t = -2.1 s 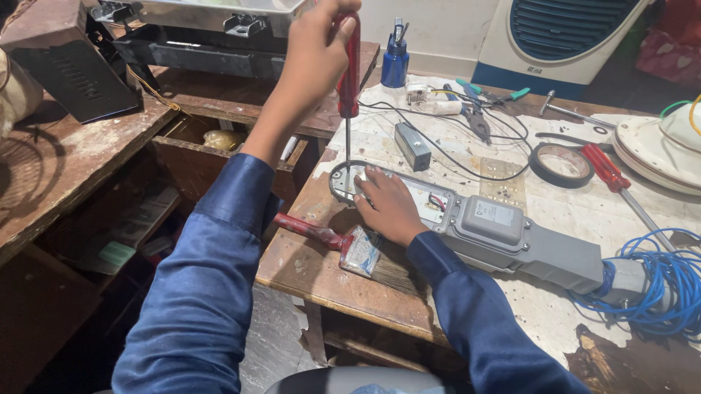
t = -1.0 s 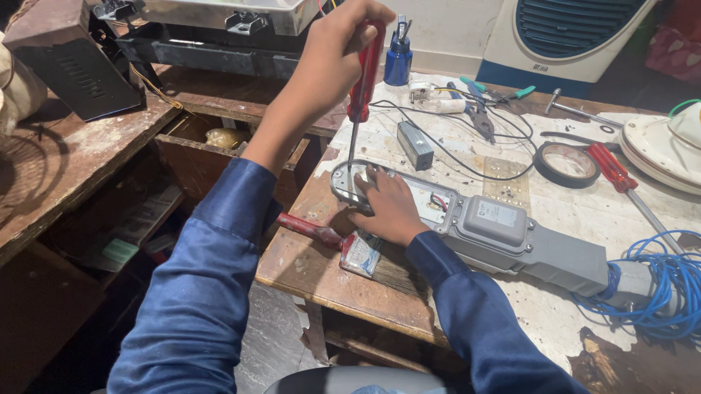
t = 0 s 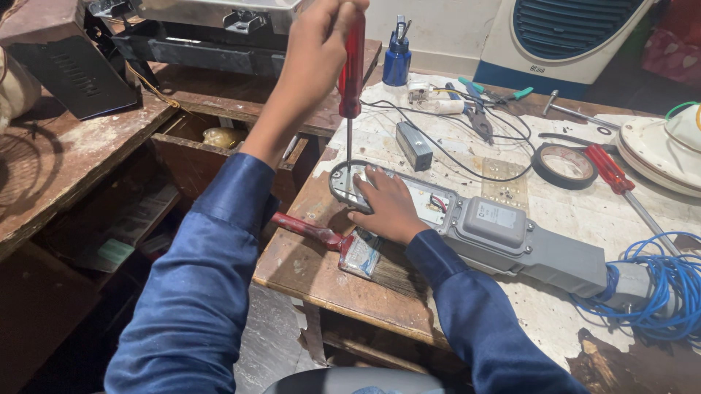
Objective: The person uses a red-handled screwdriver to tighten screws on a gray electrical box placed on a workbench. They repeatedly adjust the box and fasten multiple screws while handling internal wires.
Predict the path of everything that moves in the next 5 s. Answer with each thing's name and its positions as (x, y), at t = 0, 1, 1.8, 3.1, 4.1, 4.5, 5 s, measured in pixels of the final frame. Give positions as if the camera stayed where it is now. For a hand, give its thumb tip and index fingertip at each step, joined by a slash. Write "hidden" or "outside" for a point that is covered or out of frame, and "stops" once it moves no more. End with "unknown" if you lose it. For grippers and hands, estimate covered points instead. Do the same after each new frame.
red-handled screwdriver: (350, 94) (350, 88) hidden (258, 163) (253, 184) (270, 208) (271, 212)
gray electrical lamp housing: (484, 229) (489, 224) (499, 242) (504, 243) (500, 247) stops
left hand: (354, 11)/(360, 6) (344, 20)/(359, 1) (344, 128)/(361, 81) (347, 193)/(347, 165) (340, 196)/(361, 166) (334, 191)/(348, 171) (334, 191)/(347, 170)
right hand: (352, 218)/(356, 179) (362, 183)/(363, 167) (360, 183)/(364, 176) (384, 166)/(387, 165) (380, 169)/(382, 168) (370, 176)/(367, 174) (358, 177)/(359, 176)

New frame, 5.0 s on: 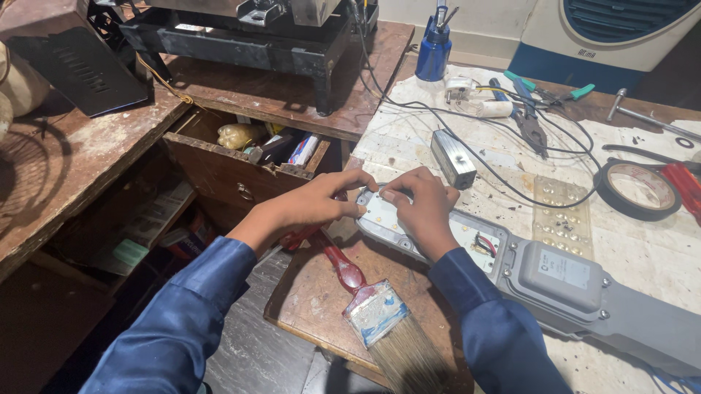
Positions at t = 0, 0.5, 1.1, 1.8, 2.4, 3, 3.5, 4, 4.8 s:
gray electrical lamp housing: (539, 279) (541, 278) (541, 277) (538, 276) (533, 273) (531, 276) (530, 276) (528, 273) (529, 268)
right hand: (385, 194)/(386, 193) (385, 195)/(386, 195) (386, 195)/(387, 193) (380, 198)/(384, 194) (371, 201)/(381, 198) (369, 200)/(379, 198) (366, 198)/(376, 196) (370, 197)/(380, 193) (391, 234)/(378, 185)

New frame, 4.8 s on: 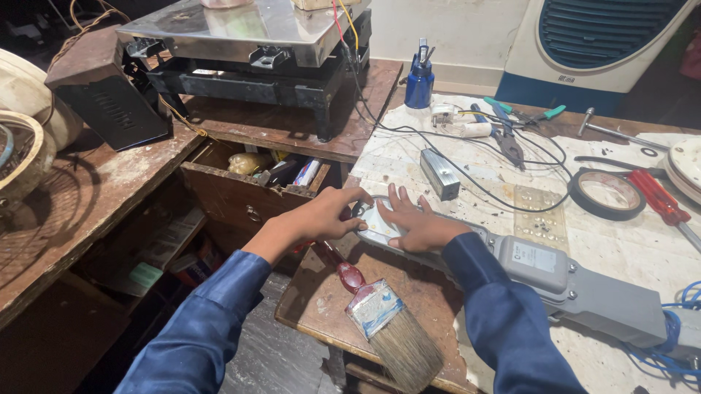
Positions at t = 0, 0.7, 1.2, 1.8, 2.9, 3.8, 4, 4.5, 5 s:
red-handled screwdriver: hidden hidden hidden (337, 145) (370, 147) (399, 144) (392, 147) (384, 136) (384, 139)
left hand: (364, 226)/(370, 200) (364, 226)/(369, 206) (364, 224)/(370, 196) (367, 55)/(348, 22) (393, 58)/(376, 39) (451, 85)/(420, 47) (428, 63)/(424, 56) (408, 68)/(413, 52) (406, 79)/(411, 63)
right hand: (391, 247)/(378, 202) (391, 243)/(376, 208) (392, 242)/(380, 201) (394, 235)/(376, 201) (394, 232)/(374, 201) (396, 232)/(376, 203) (396, 233)/(378, 204) (395, 232)/(386, 213) (390, 227)/(391, 224)

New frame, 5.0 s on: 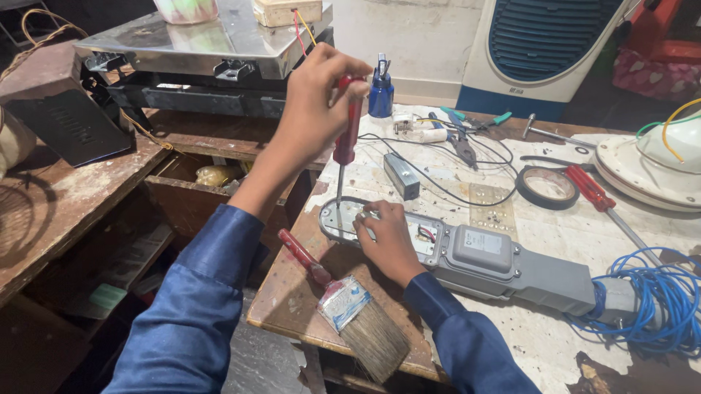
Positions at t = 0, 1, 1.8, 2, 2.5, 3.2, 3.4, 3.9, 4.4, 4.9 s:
red-handled screwdriver: (345, 142) (334, 138) stops
left hand: (361, 87)/(365, 73) (345, 68)/(340, 61) (341, 66)/(340, 61) (345, 61)/(335, 61) (351, 70)/(342, 57) (337, 64)/(339, 58) (343, 64)/(336, 59) (334, 67)/(340, 56) (360, 77)/(352, 66) (348, 76)/(344, 71)
right hand: (359, 229)/(359, 226) (372, 230)/(368, 219) (389, 220)/(383, 216) (397, 218)/(388, 212) (427, 221)/(420, 208) (452, 224)/(424, 214) (445, 211)/(430, 200) (549, 195)/(551, 189) (499, 241)/(510, 238) (512, 228)/(512, 221)

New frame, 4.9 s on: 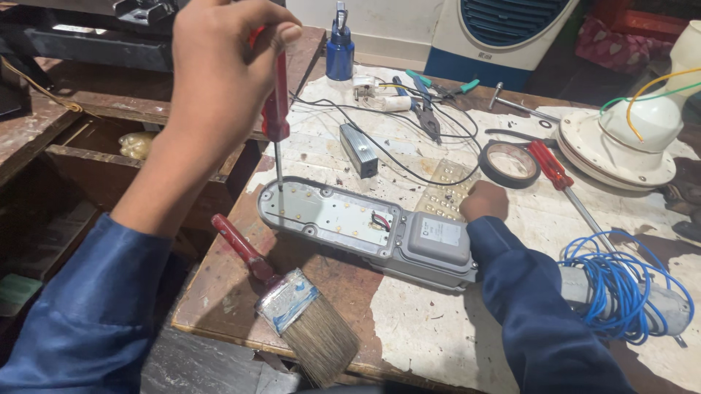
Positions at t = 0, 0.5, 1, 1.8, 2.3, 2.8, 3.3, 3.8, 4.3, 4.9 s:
red-handled screwdriver: (275, 115) (277, 116) (275, 115) (260, 107) (278, 107) (272, 109) (265, 105) (268, 102) (273, 112) (274, 125)
small screw: hidden hidden hidden hidden hidden (398, 163) (386, 167) (389, 164) (381, 164) (375, 172)
left hand: (291, 31)/(286, 24) (287, 32)/(287, 25) (283, 39)/(277, 25) (247, 27)/(253, 4) (279, 20)/(285, 7) (274, 31)/(269, 1) (253, 27)/outside (262, 18)/outside (261, 0)/(284, 25) outside/(271, 31)
right hand: (470, 202)/(470, 194) (448, 206)/(455, 200) (447, 204)/(452, 198) (461, 186)/(463, 181) (502, 163)/(509, 162) (404, 161)/(407, 156) (398, 166)/(398, 164) (399, 164)/(404, 155) (388, 164)/(384, 163) (381, 173)/(381, 167)

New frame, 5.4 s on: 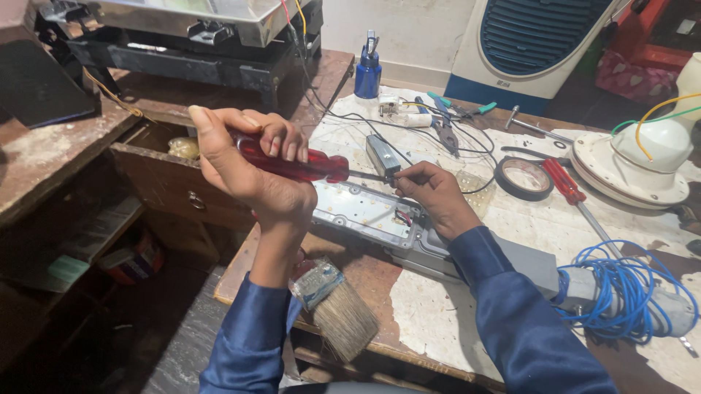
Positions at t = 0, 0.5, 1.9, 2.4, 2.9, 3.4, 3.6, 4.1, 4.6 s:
red-handled screwdriver: (323, 166) (321, 167) (317, 189) (313, 196) (313, 197) (305, 197) (299, 197) (291, 201) (300, 187)
small screw: (392, 180) (396, 178) (376, 203) (367, 210) (362, 211) (358, 209) (359, 208) (360, 211) (356, 205)
left hand: (194, 122)/(247, 132) (189, 131)/(241, 140) (225, 148)/(239, 157) (232, 152)/(245, 162) (242, 152)/(251, 162) (225, 154)/(236, 165) (219, 157)/(231, 167) (209, 151)/(225, 165) (225, 138)/(242, 151)
right hand: (402, 184)/(400, 177) (406, 182)/(406, 178) (384, 211)/(379, 201) (385, 214)/(369, 210) (371, 219)/(366, 210) (362, 216)/(361, 206) stops

